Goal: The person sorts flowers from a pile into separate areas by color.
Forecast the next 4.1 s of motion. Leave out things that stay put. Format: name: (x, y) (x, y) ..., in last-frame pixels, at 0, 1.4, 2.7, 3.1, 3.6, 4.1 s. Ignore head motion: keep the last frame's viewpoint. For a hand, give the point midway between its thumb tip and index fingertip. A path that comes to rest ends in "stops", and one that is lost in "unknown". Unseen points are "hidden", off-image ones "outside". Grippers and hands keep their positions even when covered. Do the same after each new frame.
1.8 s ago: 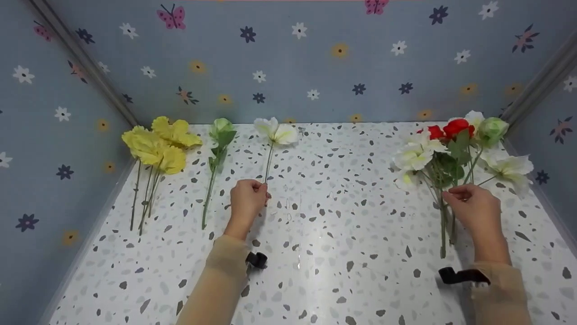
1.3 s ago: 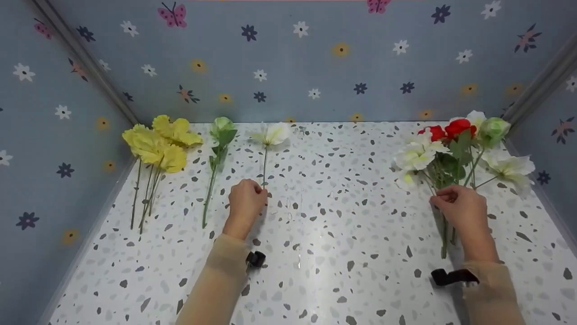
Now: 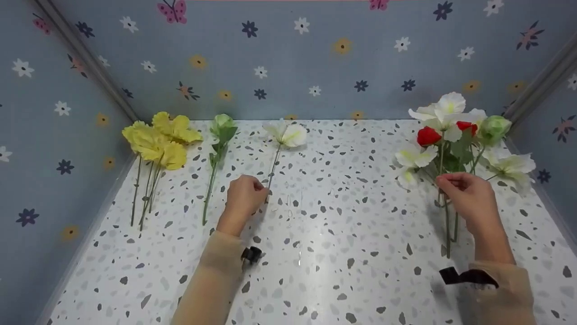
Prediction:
white flower: (446, 116) (371, 142) (257, 108) (265, 131) (264, 133) (260, 136)
left hand: (260, 187) (337, 222) (252, 171) (255, 180) (256, 189) (257, 192)
right hand: (430, 174) (340, 195) (461, 183) (450, 185) (434, 193) (434, 195)

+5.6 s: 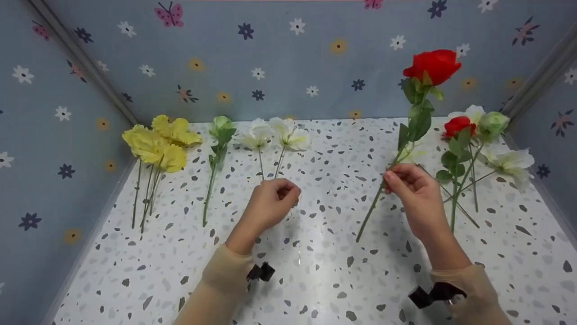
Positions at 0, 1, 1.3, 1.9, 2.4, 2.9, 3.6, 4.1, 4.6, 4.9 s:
red rose: (416, 125) (362, 140) (361, 139) (336, 139) (344, 146) stops
red rose: (458, 151) (458, 151) (458, 151) (458, 151) (458, 151) (458, 151) (457, 151) (451, 135) (378, 136) (364, 141)
left hand: (293, 189) (340, 238) (340, 238) (326, 216) (329, 209) (329, 205) (332, 207) (321, 194) (323, 200) (338, 219)
right hand: (379, 170) (343, 189) (342, 191) (403, 171) (462, 181) (451, 186) (450, 185) (442, 168) (365, 176) (348, 182)

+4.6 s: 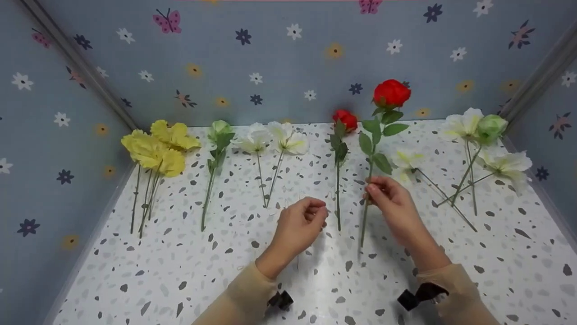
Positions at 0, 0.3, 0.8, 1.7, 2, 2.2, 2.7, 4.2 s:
red rose: (375, 140) (362, 145) (354, 142) (348, 137) (328, 133) (318, 125) (324, 131) (330, 147)
left hand: (321, 205) (336, 223) (337, 226) (334, 224) (323, 214) (319, 206) (332, 198) (338, 205)
right hand: (362, 180) (346, 186) (337, 191) (340, 192) (375, 177) (409, 170) (459, 181) (465, 181)

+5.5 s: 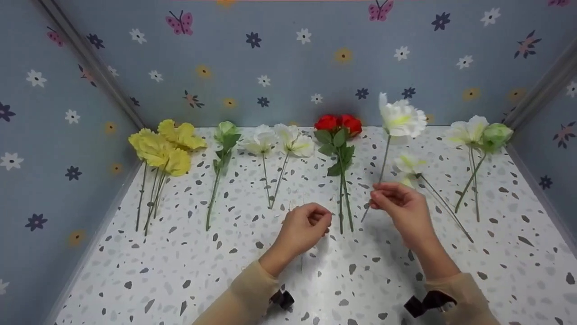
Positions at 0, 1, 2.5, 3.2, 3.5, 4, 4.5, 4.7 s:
white flower: (399, 120) (373, 133) (272, 126) stops
white flower: (411, 167) (411, 167) (411, 167) (409, 168) (418, 152) (468, 119) (400, 136) (383, 141)
left hand: (325, 213) (341, 232) (266, 179) (268, 187) (266, 187) (282, 181) (323, 201) (336, 212)
right hand: (368, 187) (349, 196) (439, 192) (433, 199) (435, 190) (432, 171) (374, 183) (357, 192)

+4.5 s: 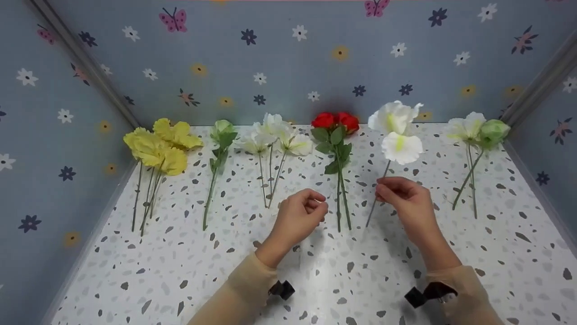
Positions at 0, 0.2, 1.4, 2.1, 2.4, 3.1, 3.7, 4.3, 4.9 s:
white flower: (397, 134) (380, 139) (366, 140) (380, 139) (364, 128) (281, 104) (269, 130) stops
left hand: (320, 199) (334, 211) (345, 228) (338, 222) (324, 208) (266, 176) (260, 186) stops
right hand: (372, 181) (355, 190) (343, 197) (346, 193) (354, 189) (453, 180) (460, 189) (472, 191) (468, 191)

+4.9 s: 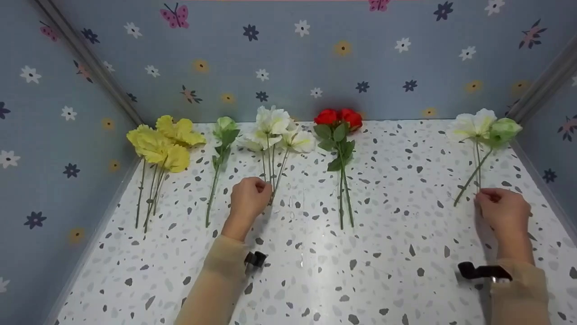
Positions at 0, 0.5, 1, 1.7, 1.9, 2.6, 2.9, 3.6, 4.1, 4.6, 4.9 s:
white flower: (474, 126) (469, 110) (398, 110) (416, 108) (392, 104) (368, 106) (368, 108) (355, 96) (269, 78) (270, 100) (270, 109)
light green flower: (501, 134) (501, 134) (501, 134) (501, 134) (501, 134) (501, 134) (501, 134) (501, 134) (501, 134) (501, 134) (490, 158)
left hand: (263, 183) (263, 178) (270, 180) (334, 210) (341, 216) (347, 231) (349, 226) (320, 201) (271, 170) (267, 180) (267, 182)
right hand: (473, 189) (462, 172) (415, 174) (351, 198) (347, 201) (349, 195) (350, 195) (381, 179) (423, 179) stops

